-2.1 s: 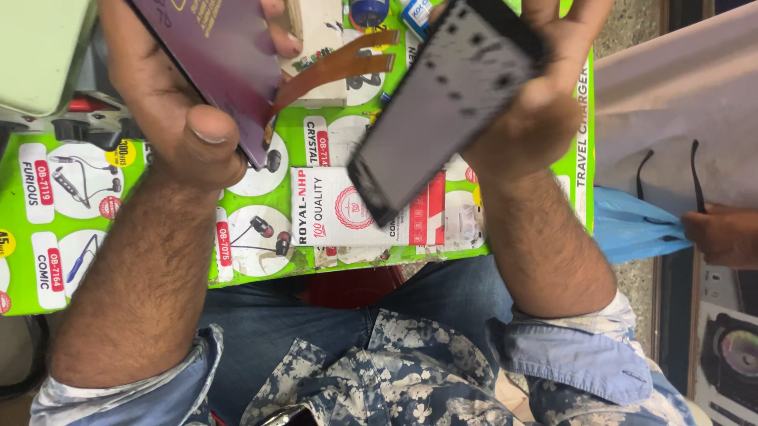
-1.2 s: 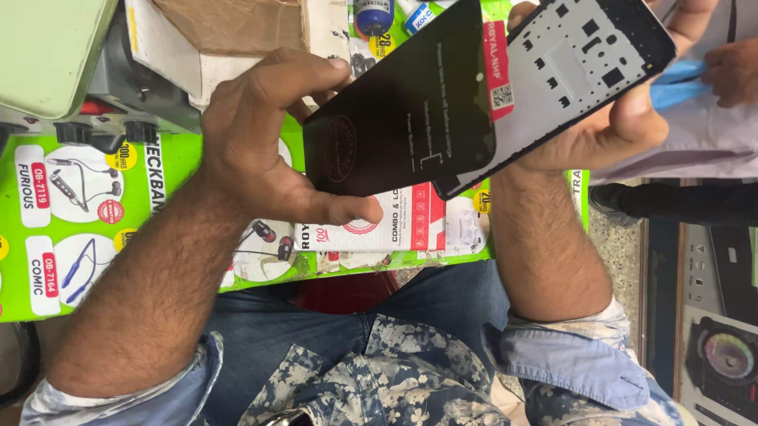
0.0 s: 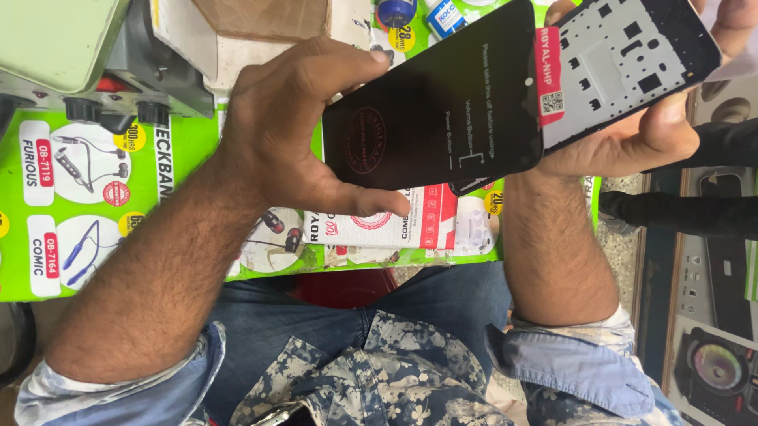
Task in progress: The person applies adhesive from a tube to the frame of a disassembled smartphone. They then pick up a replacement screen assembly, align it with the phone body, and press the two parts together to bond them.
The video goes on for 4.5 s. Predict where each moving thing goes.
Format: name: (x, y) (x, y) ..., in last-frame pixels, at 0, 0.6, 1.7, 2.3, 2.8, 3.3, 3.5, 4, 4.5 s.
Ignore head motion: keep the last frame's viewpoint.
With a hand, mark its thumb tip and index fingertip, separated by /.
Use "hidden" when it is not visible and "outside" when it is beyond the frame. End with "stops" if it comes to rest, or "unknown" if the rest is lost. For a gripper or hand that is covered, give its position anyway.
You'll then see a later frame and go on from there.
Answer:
black replacement screen with flex cable: (434, 109) (432, 113) (438, 118) (444, 115) (442, 116) (447, 86) (432, 81) (390, 78) (401, 77)
disassembled smartphone body: (586, 85) (580, 85) (586, 84) (593, 83) (585, 81) (508, 99) (497, 95) (468, 85) (478, 76)
left hand: (411, 207)/(369, 69) (412, 208)/(375, 72) (417, 214)/(383, 75) (420, 210)/(384, 72) (417, 214)/(389, 72) (414, 183)/(378, 63) (403, 165)/(371, 53) (395, 132)/(361, 37) (409, 145)/(368, 52)
right hand: (661, 99)/outside (641, 113)/(722, 7) (656, 107)/(705, 31) (658, 116)/(711, 32) (643, 107)/(710, 13) (581, 80)/outside (575, 61)/outside (542, 45)/outside (571, 33)/outside

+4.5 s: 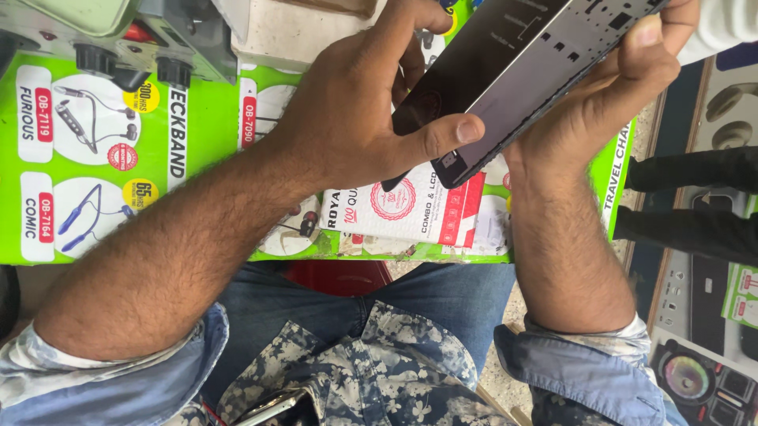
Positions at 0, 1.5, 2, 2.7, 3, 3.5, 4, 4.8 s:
black replacement screen with flex cable: (468, 65) (458, 56) (442, 59) (462, 43) (456, 36) (398, 28) (375, 41) (337, 43)
disassembled smartphone body: (535, 73) (527, 65) (514, 71) (506, 78) (479, 78) (452, 74) (449, 74) (420, 75)
left hand: (466, 139)/(433, 33) (479, 112)/(440, 9) (472, 105)/(432, 11) (476, 99)/outside (455, 97)/outside (390, 92)/outside (375, 92)/outside (333, 89)/(297, 3)
right hand: (652, 40)/outside (655, 26)/outside (638, 32)/outside (641, 37)/(614, 2) (599, 26)/outside (561, 8)/outside (562, 4)/outside (499, 30)/outside

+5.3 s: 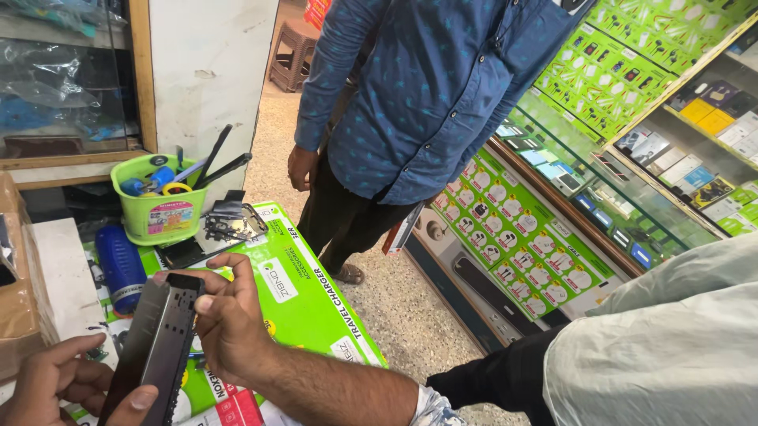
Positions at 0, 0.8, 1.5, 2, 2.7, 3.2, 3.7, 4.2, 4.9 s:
black replacement screen with flex cable: (135, 355) (192, 354) (187, 362) (187, 366) (182, 366) (181, 366) (184, 364) (184, 366) (173, 387)
disassembled smartphone body: (169, 355) (237, 347) (242, 341) (244, 339) (239, 338) (237, 337) (240, 333) (240, 332) (198, 379)
left hand: (145, 379)/(86, 344) (206, 392)/(164, 341) (201, 395)/(160, 351) (203, 396)/(161, 352) (196, 395)/(158, 355) (196, 395)/(158, 355) (200, 391)/(156, 357) (204, 388)/(155, 357) (182, 388)/(161, 349)
right hand: (205, 304)/(212, 263) (257, 298)/(252, 269) (248, 300)/(235, 282) (246, 300)/(232, 283) (243, 301)/(224, 284) (241, 301)/(226, 285) (245, 295)/(225, 287) (254, 294)/(226, 294) (231, 307)/(221, 303)

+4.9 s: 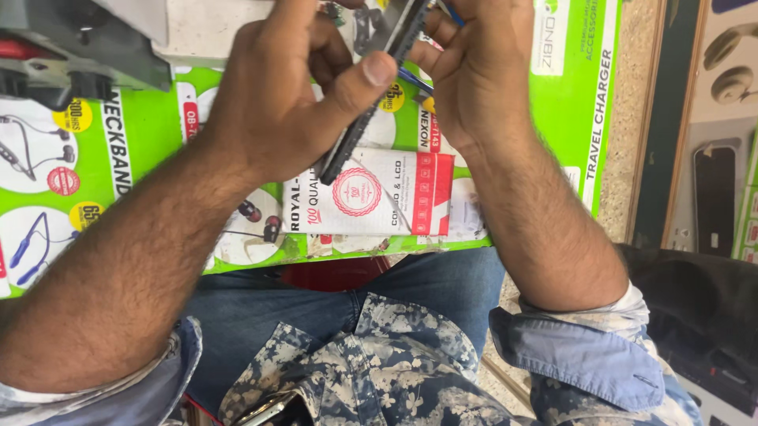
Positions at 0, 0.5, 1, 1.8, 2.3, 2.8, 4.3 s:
black replacement screen with flex cable: (365, 65) (370, 71) (364, 64) (361, 42) (355, 62) (380, 55) (409, 64)
disassembled smartphone body: (379, 77) (378, 83) (384, 75) (417, 47) (400, 69) (409, 72) (416, 74)
left hand: (390, 73)/outside (395, 74)/(359, 4) (395, 75)/(350, 5) (387, 77)/(326, 23) (381, 84)/(329, 4) (397, 99)/(346, 53) (419, 152)/(384, 34)
right hand: outside outside outside outside outside outside (491, 75)/outside

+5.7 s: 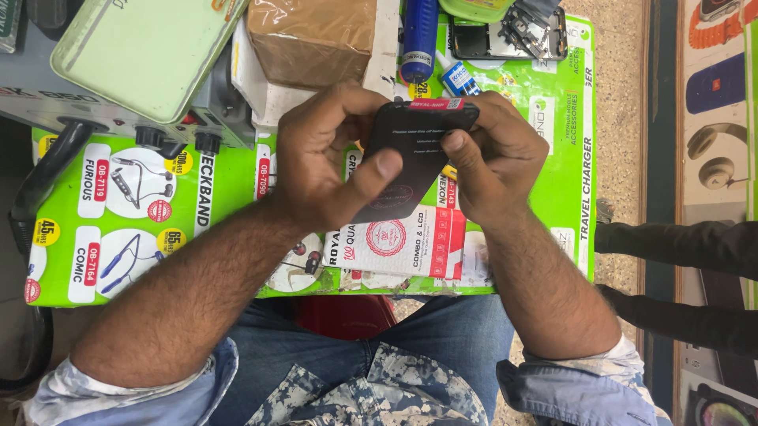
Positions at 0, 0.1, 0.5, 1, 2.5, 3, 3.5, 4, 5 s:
black replacement screen with flex cable: (409, 160) (407, 159) (397, 158) (391, 155) (343, 118) (332, 91) (441, 122) (412, 180) (425, 142)
disassembled smartphone body: (411, 160) (409, 159) (399, 158) (394, 155) (343, 118) (332, 91) (441, 108) (414, 157) (427, 122)
left hand: (395, 157)/(389, 123) (398, 158)/(392, 123) (404, 131)/(398, 117) (394, 126)/(395, 111) (314, 55)/(325, 49) (296, 51)/(300, 29) (366, 101)/(348, 48) (410, 167)/(426, 158) (403, 152)/(382, 129)
right hand: (449, 133)/(447, 114) (447, 133)/(448, 115) (432, 135)/(483, 81) (474, 125)/(453, 91) (435, 205)/(413, 212) (404, 193)/(447, 122) (530, 137)/(584, 171) (471, 220)/(502, 236) (522, 136)/(513, 136)

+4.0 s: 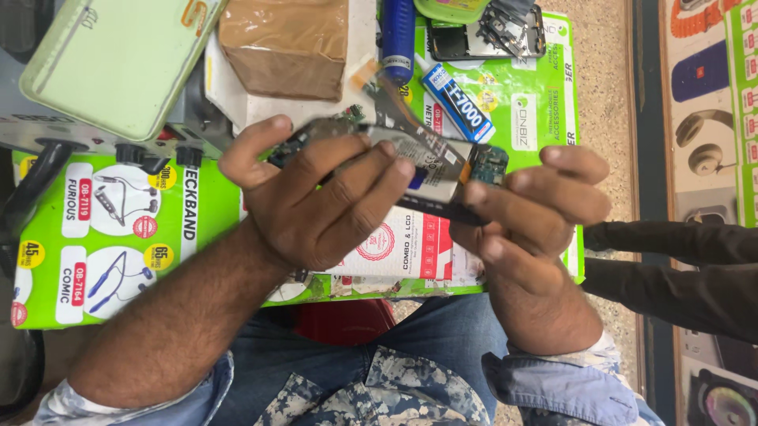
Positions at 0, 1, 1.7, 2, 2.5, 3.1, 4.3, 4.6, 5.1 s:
black replacement screen with flex cable: (391, 189) (403, 148) (369, 103) (328, 93) (295, 84) (294, 86) (430, 197) (406, 192) (378, 241)
disassembled smartphone body: (391, 166) (403, 129) (369, 103) (328, 93) (295, 84) (294, 86) (435, 182) (407, 183) (377, 236)
left hand: (388, 175)/(403, 166) (381, 160)/(356, 138) (332, 119)/(326, 105) (292, 93)/(287, 74) (255, 70)/(254, 80) (251, 76)/(247, 78) (400, 194)/(393, 187) (410, 206)/(410, 212) (356, 297)/(332, 206)
right hand: (453, 228)/(485, 243) (502, 138)/(493, 139) (417, 151)/(405, 147) (393, 164)/(383, 162) (369, 182)/(379, 186) (377, 200)/(377, 208) (534, 104)/(465, 90) (453, 152)/(435, 80) (425, 209)/(405, 179)

